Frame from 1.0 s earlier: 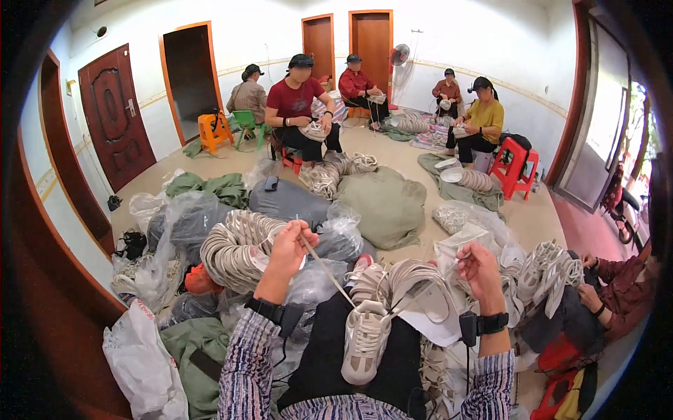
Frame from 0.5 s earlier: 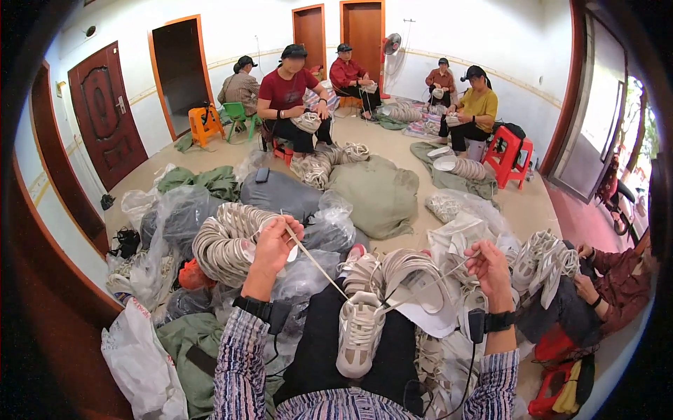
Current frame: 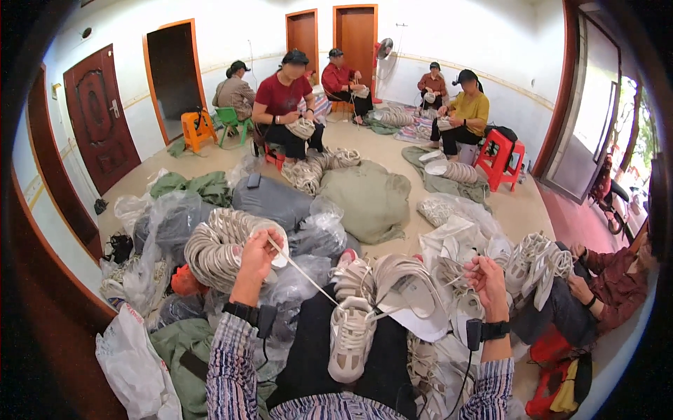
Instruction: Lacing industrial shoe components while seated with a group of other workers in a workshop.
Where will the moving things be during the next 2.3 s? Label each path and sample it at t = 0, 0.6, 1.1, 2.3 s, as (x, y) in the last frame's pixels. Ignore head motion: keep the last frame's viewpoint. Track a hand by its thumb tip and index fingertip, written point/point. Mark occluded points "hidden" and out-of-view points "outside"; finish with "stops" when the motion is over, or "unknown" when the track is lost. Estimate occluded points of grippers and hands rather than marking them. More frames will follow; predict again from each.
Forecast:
beige and white sneaker upper with lace: (351, 339) (352, 337) (351, 343) (395, 329)
left hand: (264, 229)/(272, 230) (256, 237)/(263, 237) (257, 244)/(258, 239) (349, 327)/(342, 330)
right hand: (483, 257)/(475, 261) (487, 265)/(480, 268) (487, 276)/(481, 277) (401, 301)/(393, 290)

